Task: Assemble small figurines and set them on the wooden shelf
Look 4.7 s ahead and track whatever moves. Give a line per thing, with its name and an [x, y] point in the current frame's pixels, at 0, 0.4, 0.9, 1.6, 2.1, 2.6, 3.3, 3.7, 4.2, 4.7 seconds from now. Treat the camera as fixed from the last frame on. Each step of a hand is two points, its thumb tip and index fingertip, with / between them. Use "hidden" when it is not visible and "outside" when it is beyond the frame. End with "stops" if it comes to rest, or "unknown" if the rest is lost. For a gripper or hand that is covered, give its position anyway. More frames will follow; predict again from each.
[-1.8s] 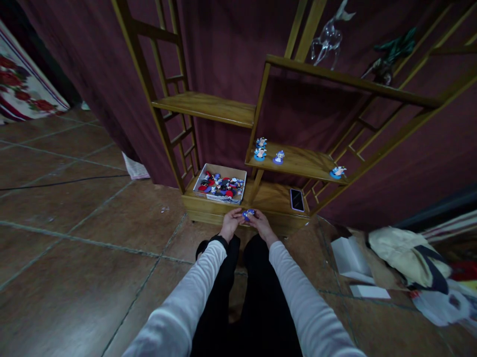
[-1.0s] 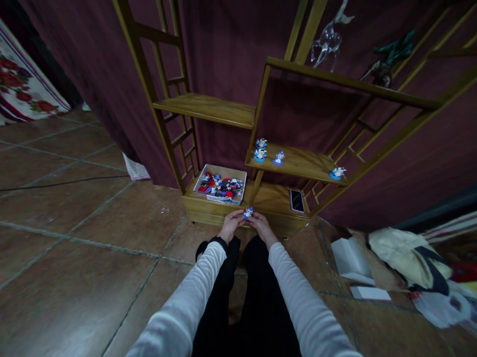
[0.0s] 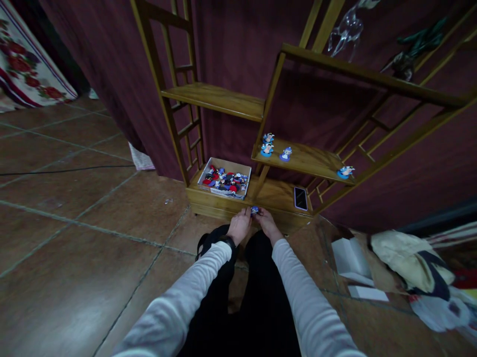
small purple and white figurine: [255, 210] [255, 210] [255, 210] [251, 208] [251, 209] [255, 212] [258, 209] [260, 210] [268, 208] [263, 208]
left hand: [250, 219]/[251, 211] [247, 217]/[251, 207] [247, 218]/[251, 209] [252, 218]/[251, 211] [253, 215]/[251, 210] [254, 212]/[251, 212] [254, 212]/[254, 210] [256, 212]/[256, 209] [263, 212]/[262, 209] [260, 208]/[260, 208]
right hand: [253, 215]/[254, 209] [252, 215]/[253, 207] [252, 216]/[252, 208] [254, 213]/[253, 211] [256, 212]/[256, 212] [258, 212]/[259, 213] [261, 211]/[258, 208] [263, 210]/[259, 208] [269, 210]/[267, 206] [267, 210]/[265, 208]

